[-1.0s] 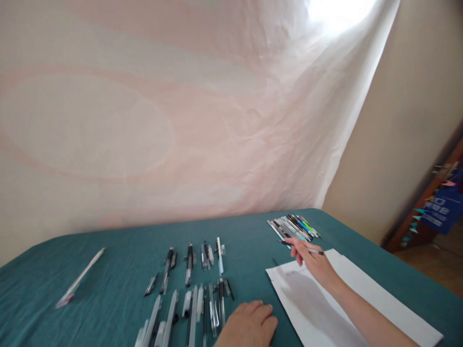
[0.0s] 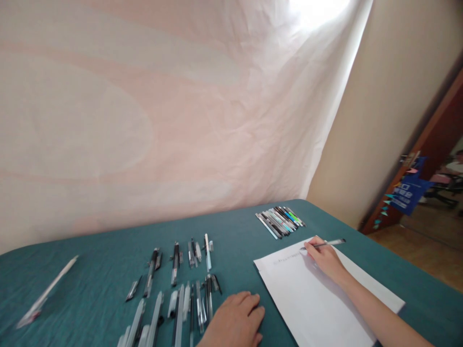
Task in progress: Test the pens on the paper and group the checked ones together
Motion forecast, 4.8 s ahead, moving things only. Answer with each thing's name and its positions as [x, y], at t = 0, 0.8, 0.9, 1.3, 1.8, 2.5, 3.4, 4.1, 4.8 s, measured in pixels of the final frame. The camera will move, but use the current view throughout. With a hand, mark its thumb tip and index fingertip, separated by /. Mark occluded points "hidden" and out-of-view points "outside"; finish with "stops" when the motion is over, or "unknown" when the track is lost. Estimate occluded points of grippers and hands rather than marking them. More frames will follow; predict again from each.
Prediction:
black gel pen with clear barrel: [323, 245] [323, 245] [324, 244] [323, 245] [326, 244] [243, 255] [236, 272] [237, 271] [242, 263]
right hand: [307, 245]/[310, 252] [309, 246]/[313, 254] [309, 246]/[313, 254] [309, 246]/[313, 254] [310, 244]/[313, 254] [228, 253]/[224, 258] [226, 273]/[221, 267] [228, 272]/[221, 265] [232, 260]/[224, 255]

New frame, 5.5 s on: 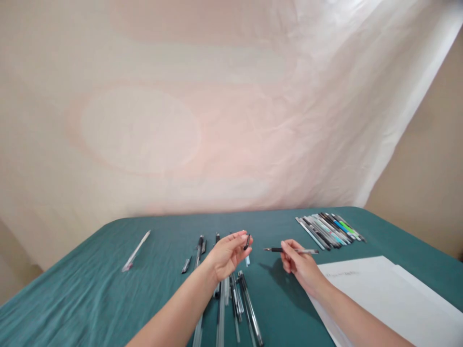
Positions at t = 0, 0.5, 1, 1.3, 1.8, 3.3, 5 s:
black gel pen with clear barrel: [291, 251] [290, 246] [288, 251] [284, 253] [276, 255] [273, 247] [305, 233]
clear pen cap with black clip: [247, 241] [255, 254] [262, 259] [261, 260] [257, 257] [253, 242] hidden
left hand: [246, 237]/[247, 235] [261, 257]/[263, 249] [269, 263]/[271, 256] [271, 265]/[277, 263] [268, 258]/[270, 258] [254, 251]/[251, 235] [272, 315]/[273, 305]
right hand: [284, 243]/[285, 251] [290, 243]/[287, 244] [288, 246]/[287, 250] [283, 250]/[279, 253] [290, 244]/[279, 252] [291, 254]/[292, 262] [278, 254]/[275, 250]

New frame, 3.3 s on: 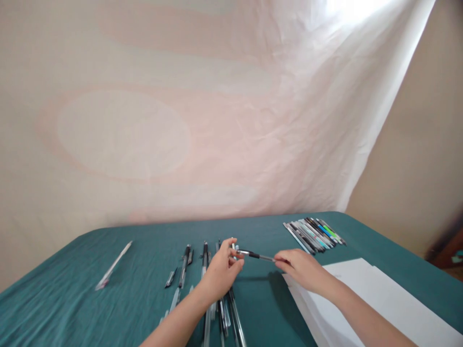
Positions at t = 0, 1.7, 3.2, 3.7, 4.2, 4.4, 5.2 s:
black gel pen with clear barrel: [260, 256] [292, 241] stops
white and light blue pen barrel: hidden hidden [245, 265] [247, 269] [245, 273] stops
thin pen ink refill: hidden hidden [234, 259] [240, 264] [219, 237] [216, 234] [220, 236]
left hand: [242, 261]/[239, 244] [259, 330]/[260, 318] [240, 279]/[243, 284] [243, 267]/[244, 275] [220, 233]/[222, 237] [215, 228]/[217, 232] [218, 231]/[220, 235]
right hand: [278, 263]/[279, 270] [266, 263]/[263, 259] [245, 272]/[247, 258] [244, 279]/[247, 278] [244, 280]/[247, 284] stops

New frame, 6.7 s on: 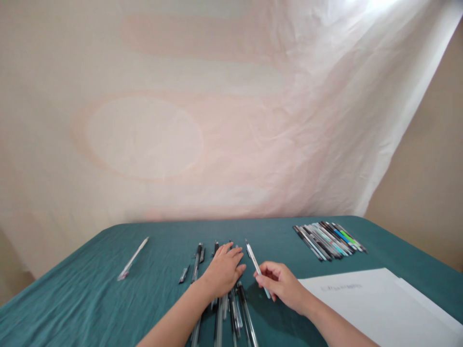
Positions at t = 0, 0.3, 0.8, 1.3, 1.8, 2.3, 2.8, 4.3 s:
left hand: [244, 267]/[247, 256] [247, 269]/[251, 261] [246, 259]/[251, 259] [239, 240]/[235, 236] [243, 242]/[237, 236] [244, 244]/[238, 239] stops

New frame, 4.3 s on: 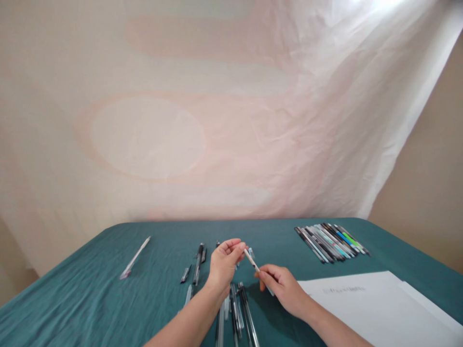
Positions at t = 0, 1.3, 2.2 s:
right hand: [261, 272]/[261, 287] [257, 279]/[259, 277] [257, 275]/[263, 277]

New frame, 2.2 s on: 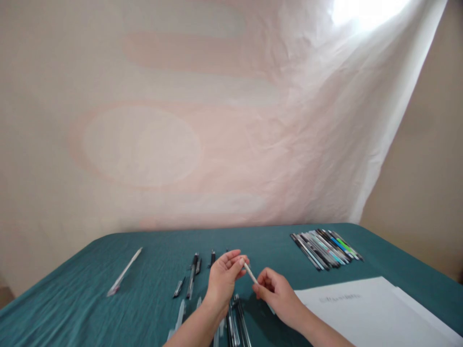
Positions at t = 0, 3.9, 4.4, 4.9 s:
white and light blue pen barrel: [258, 286] [404, 291] [407, 291] [271, 270]
small pen tip cone: [244, 263] [372, 293] [367, 286] [267, 249]
right hand: [254, 286]/[260, 288] [380, 286]/[386, 299] [377, 282]/[380, 295] [260, 270]/[261, 262]

